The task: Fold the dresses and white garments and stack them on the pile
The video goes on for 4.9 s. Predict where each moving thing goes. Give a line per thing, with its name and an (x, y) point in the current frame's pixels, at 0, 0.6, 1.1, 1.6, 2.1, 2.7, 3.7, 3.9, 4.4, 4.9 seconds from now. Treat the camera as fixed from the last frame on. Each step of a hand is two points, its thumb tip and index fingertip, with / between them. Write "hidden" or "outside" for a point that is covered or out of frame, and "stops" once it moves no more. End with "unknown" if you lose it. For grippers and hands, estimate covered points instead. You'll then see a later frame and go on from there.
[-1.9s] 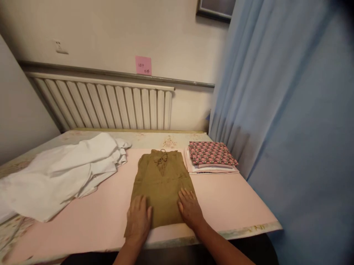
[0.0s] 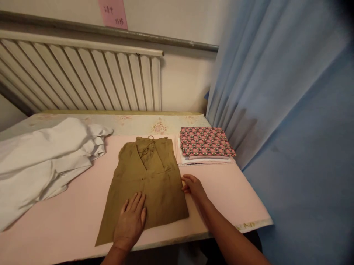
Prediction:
right hand: (184, 179)/(183, 176) (183, 189)/(183, 190) (181, 194)/(184, 196) (182, 199)/(181, 191) (181, 200)/(179, 189) (182, 197)/(180, 191) stops

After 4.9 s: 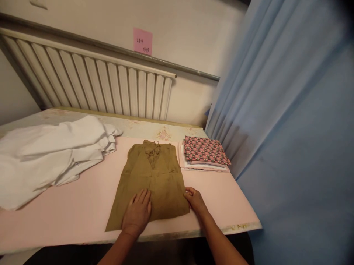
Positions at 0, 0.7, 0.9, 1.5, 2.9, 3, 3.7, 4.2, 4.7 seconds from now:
olive green dress: (151, 183) (151, 183) (151, 183) (150, 184) (151, 184) (151, 184) (151, 211) (152, 193) (153, 185)
left hand: (149, 201)/(151, 192) (149, 202)/(151, 192) (149, 202)/(151, 192) (149, 202)/(151, 192) (121, 226)/(127, 208) (114, 224)/(124, 209) (88, 264)/(103, 246) (116, 178)/(119, 181) (128, 165)/(126, 165)
right hand: (184, 194)/(182, 190) (184, 194)/(183, 191) (184, 194)/(182, 191) (172, 192)/(168, 184) (183, 213)/(175, 205) (185, 211)/(175, 204) (206, 236)/(196, 227) (189, 175)/(187, 177) (179, 167)/(178, 164)

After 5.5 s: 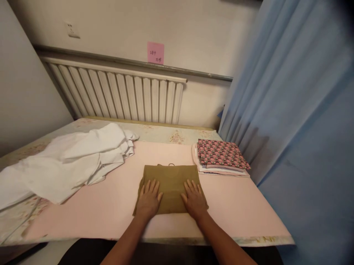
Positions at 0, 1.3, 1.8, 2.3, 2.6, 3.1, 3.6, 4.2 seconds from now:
left hand: (161, 193)/(159, 182) (137, 201)/(137, 198) (143, 195)/(143, 183) (167, 197)/(166, 185) (165, 196)/(164, 184) (151, 194)/(151, 185) (150, 195)/(150, 185) (123, 182)/(122, 179)
right hand: (182, 194)/(184, 183) (194, 195)/(194, 186) stops

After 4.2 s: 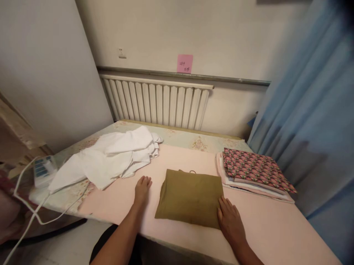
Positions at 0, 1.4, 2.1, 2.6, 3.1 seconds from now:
left hand: (150, 179)/(149, 177) (140, 165)/(141, 165) (136, 165)/(136, 163) stops

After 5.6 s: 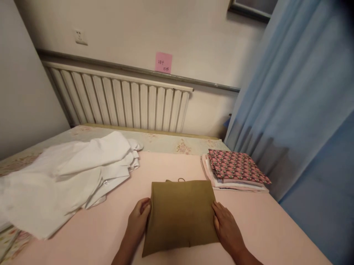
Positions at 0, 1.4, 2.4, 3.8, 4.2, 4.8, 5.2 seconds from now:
left hand: (150, 203)/(150, 199) (148, 217)/(147, 212) stops

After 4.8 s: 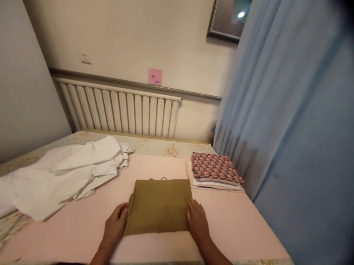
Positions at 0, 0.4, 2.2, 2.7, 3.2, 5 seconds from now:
olive green dress: (160, 205) (161, 205) (160, 198) (204, 153) (219, 153) (218, 168)
left hand: (126, 208)/(128, 205) (127, 208)/(128, 205) (142, 187)/(144, 181) (186, 149)/(184, 145) (202, 150)/(200, 147) (138, 189)/(135, 190)
right hand: (191, 211)/(188, 202) (191, 211)/(188, 202) (185, 190)/(184, 184) (225, 153)/(223, 149) (238, 158)/(236, 155) (198, 178)/(195, 174)

